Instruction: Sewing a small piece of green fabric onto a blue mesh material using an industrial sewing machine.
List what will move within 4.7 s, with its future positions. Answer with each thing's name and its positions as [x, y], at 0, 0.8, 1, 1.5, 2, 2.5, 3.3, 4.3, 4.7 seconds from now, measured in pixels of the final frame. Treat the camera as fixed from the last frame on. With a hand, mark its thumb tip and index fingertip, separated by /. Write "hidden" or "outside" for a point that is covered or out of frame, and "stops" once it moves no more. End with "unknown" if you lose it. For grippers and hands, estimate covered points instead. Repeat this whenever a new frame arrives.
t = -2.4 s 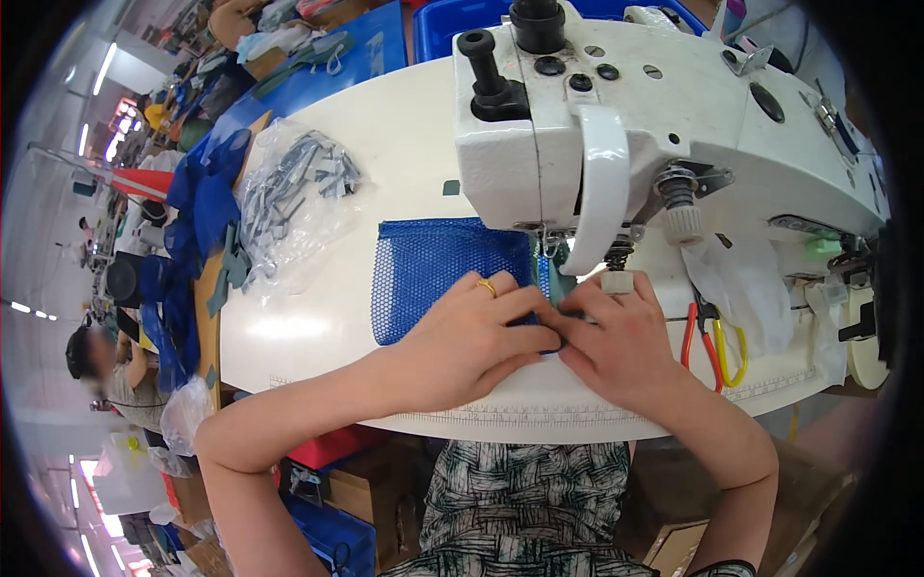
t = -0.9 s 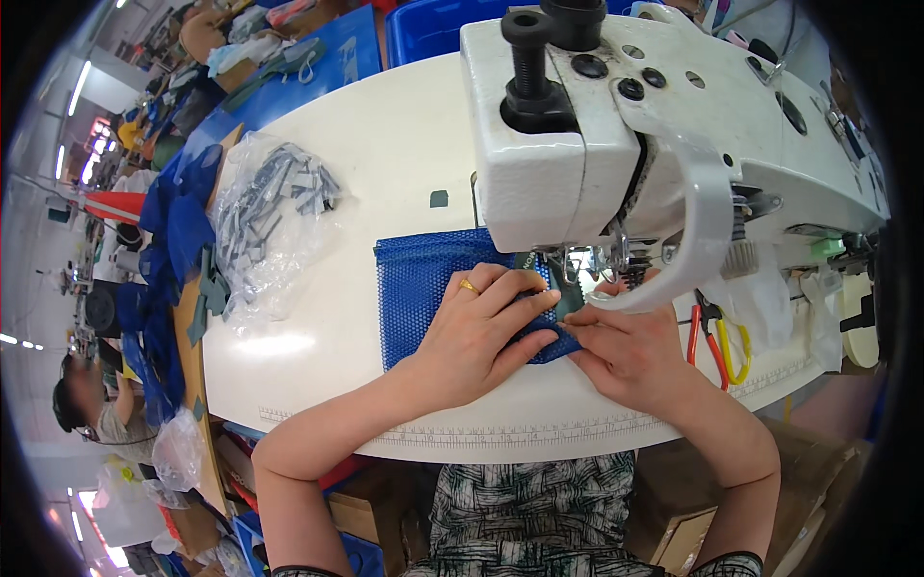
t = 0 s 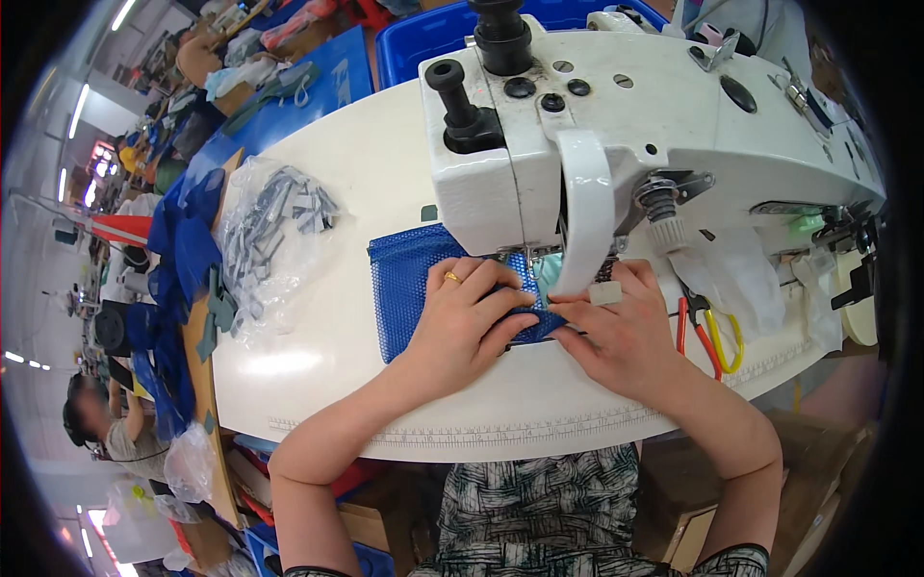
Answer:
left hand: [531, 325]/[529, 296] [542, 357]/[521, 327] [539, 364]/[526, 341] [500, 339]/[518, 311] [505, 360]/[532, 329] [511, 360]/[542, 344] [509, 360]/[543, 336] [509, 352]/[550, 286] [510, 357]/[540, 311]
right hand: [565, 338]/[562, 312] [570, 334]/[554, 298] [575, 340]/[560, 312] [565, 333]/[554, 307] [564, 338]/[560, 318] [562, 314]/[567, 300] [571, 344]/[570, 345] [571, 344]/[562, 330] [569, 344]/[559, 322]

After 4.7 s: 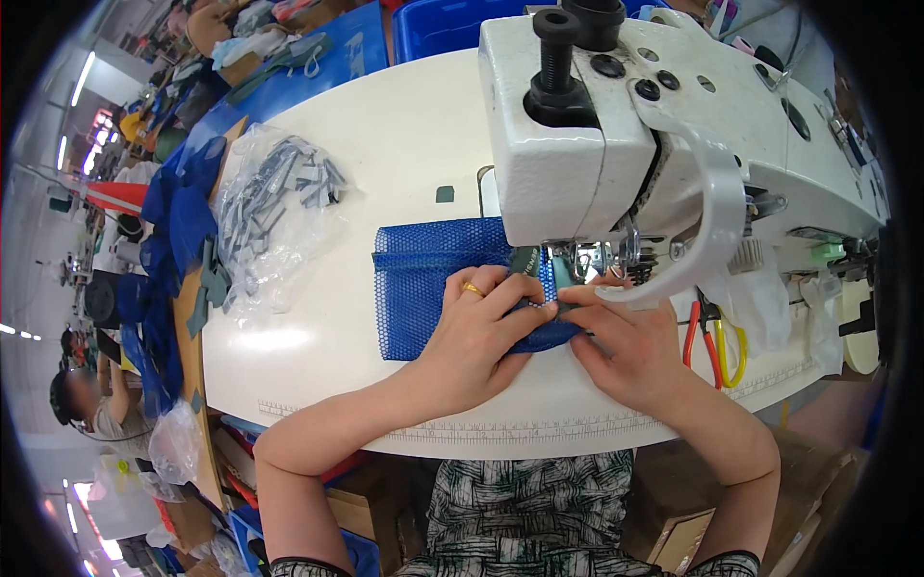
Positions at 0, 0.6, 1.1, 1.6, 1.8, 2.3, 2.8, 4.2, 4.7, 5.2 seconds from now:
blue mesh pouch with green fabric piece: [455, 271] [456, 269] [451, 262] [447, 250] [446, 245] [446, 244] [448, 248] [422, 266] [408, 323] [403, 350]
left hand: [517, 351]/[554, 306] [522, 352]/[557, 297] [523, 346]/[553, 293] [537, 332]/[550, 283] [534, 327]/[553, 287] [533, 322]/[545, 289] [535, 320]/[548, 283] [512, 330]/[510, 283] [468, 317]/[436, 329] [451, 336]/[428, 254]
right hand: [579, 342]/[572, 319] [582, 339]/[572, 316] [582, 334]/[572, 310] [581, 324]/[571, 297] [581, 321]/[570, 294] [582, 323]/[567, 291] [582, 319]/[571, 288] [589, 308]/[594, 277] [587, 307]/[583, 283] [516, 340]/[537, 323]

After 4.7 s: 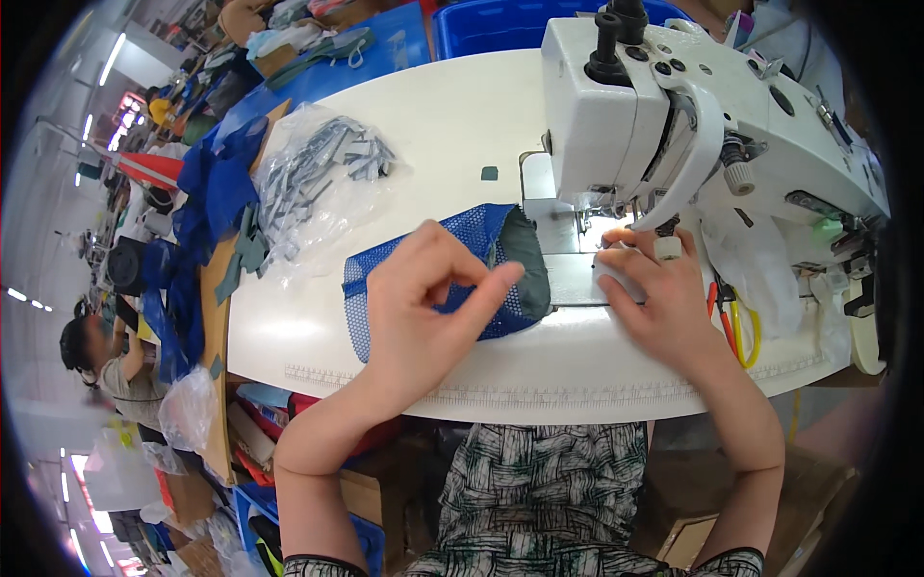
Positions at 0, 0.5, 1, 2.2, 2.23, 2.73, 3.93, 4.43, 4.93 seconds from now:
blue mesh pouch with green fabric piece: [452, 278] [445, 304] [440, 353] [551, 569] [553, 572] [568, 549] [566, 566] [544, 562] [569, 543]
left hand: [508, 276]/[477, 286] [489, 297]/[473, 219] [388, 347]/[426, 283] [528, 503]/[476, 500] [530, 510]/[477, 503] [548, 488]/[518, 495] [565, 489]/[574, 470] [551, 464]/[551, 466] [527, 519]/[537, 481]
right hand: [612, 285]/[608, 262] [547, 309]/[566, 297] [549, 332]/[550, 324] [631, 493]/[633, 495] [629, 497]/[632, 498] [622, 517]/[623, 507] [673, 490]/[669, 510] [646, 522]/[639, 532] [625, 526]/[652, 511]

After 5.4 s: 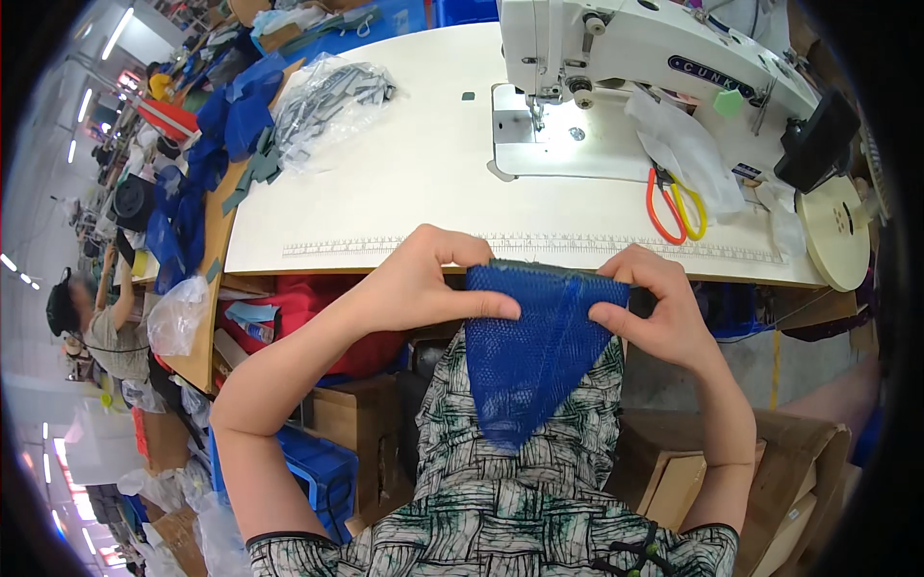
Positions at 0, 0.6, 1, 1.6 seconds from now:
blue mesh pouch with green fabric piece: [534, 339] [533, 301] [530, 287] [530, 248]
left hand: [507, 325]/[469, 308] [510, 240]/[505, 234] [533, 219]/[519, 240] [505, 202]/[512, 195]
right hand: [592, 316]/[613, 304] [594, 273]/[604, 263] [587, 255]/[593, 251] [603, 223]/[599, 206]

